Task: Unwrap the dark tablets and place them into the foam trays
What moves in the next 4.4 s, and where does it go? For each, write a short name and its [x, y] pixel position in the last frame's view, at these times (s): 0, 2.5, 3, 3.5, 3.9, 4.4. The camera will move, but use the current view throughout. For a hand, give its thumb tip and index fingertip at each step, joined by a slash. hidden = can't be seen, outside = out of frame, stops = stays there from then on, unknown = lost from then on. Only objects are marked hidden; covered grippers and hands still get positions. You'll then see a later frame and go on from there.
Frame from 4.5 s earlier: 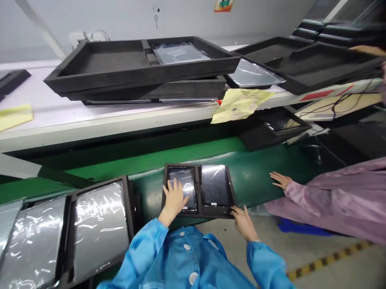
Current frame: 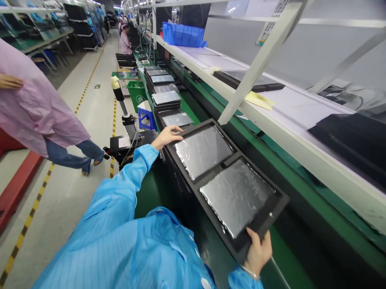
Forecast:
black two-slot foam tray: [222, 177] [194, 155] [193, 152] [192, 150] stops
plastic-wrapped dark tablet: [203, 151] [182, 141] [183, 139] [184, 136] [183, 133] [186, 133]
plastic-wrapped dark tablet: [238, 196] [203, 168] [202, 166] [201, 163] [205, 163] [207, 164]
left hand: [184, 139]/[183, 133] [157, 126]/[163, 132] unknown

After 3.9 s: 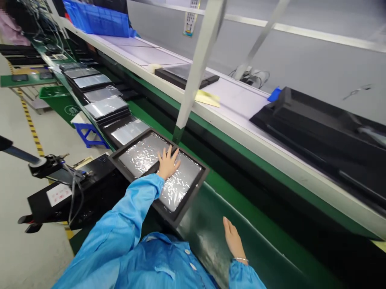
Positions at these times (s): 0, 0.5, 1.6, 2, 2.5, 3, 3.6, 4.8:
black two-slot foam tray: [159, 169] [163, 168] [190, 174] [193, 171] [193, 168] [193, 166] [194, 176] [192, 175]
plastic-wrapped dark tablet: [143, 155] [146, 154] [163, 163] [171, 152] hidden hidden [175, 154] [168, 160]
plastic-wrapped dark tablet: [179, 181] [181, 179] [201, 170] [205, 158] hidden hidden [207, 166] [203, 170]
left hand: [178, 156]/[176, 145] [181, 162]/[177, 152] [194, 193]/[175, 185] [189, 185]/[170, 177] unknown
right hand: [223, 220]/[220, 219] [237, 285]/[236, 288] [181, 193]/[185, 199] [184, 192]/[185, 195] [179, 194]/[184, 198] [182, 195]/[185, 197] [181, 192]/[183, 194] [174, 201]/[177, 212]

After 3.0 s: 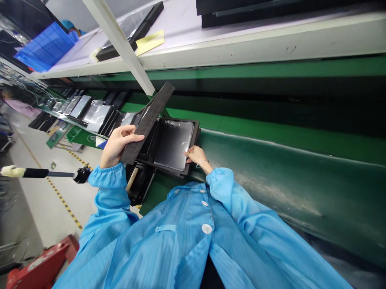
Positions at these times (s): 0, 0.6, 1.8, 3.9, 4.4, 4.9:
black two-slot foam tray: [148, 122] [155, 129] [154, 130] [154, 135] [156, 134] [157, 133]
plastic-wrapped dark tablet: hidden [140, 122] [137, 131] [139, 132] stops
plastic-wrapped dark tablet: hidden [159, 114] [162, 120] [167, 138] [169, 136] [169, 135]
left hand: [145, 137]/[133, 139] [159, 142]/[140, 142] [166, 146]/[148, 144] [159, 158]/[163, 158] [166, 160]/[162, 159] [201, 182]/[200, 185]
right hand: [183, 153]/[186, 153] [182, 151]/[184, 152] [177, 160]/[184, 167] [183, 150]/[193, 142] [186, 150]/[193, 142] [265, 180]/[264, 173]

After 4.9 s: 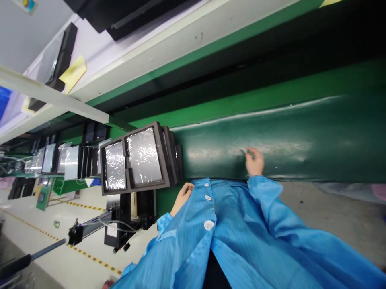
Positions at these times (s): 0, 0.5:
left hand: [193, 186]/[194, 189] [194, 152]/[186, 148]
right hand: [248, 155]/[246, 149] [306, 158]/[323, 161]

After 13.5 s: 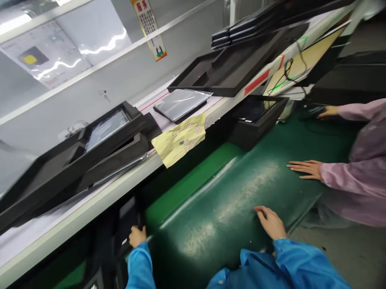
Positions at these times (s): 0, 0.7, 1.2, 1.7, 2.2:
black two-slot foam tray: [118, 231] [200, 233] [222, 258] stops
plastic-wrapped dark tablet: hidden [178, 230] [198, 257] [194, 275] outside
plastic-wrapped dark tablet: [128, 222] [218, 223] [237, 233] [244, 229] [267, 225]
left hand: [143, 225]/[139, 228] [255, 269]/[256, 265] [215, 249]/[194, 240] [197, 265]/[180, 245] outside/[155, 273]
right hand: [258, 212]/[254, 211] [236, 236]/[233, 213] [223, 245]/[226, 214] [238, 236]/[231, 206] [272, 224]/[268, 213]

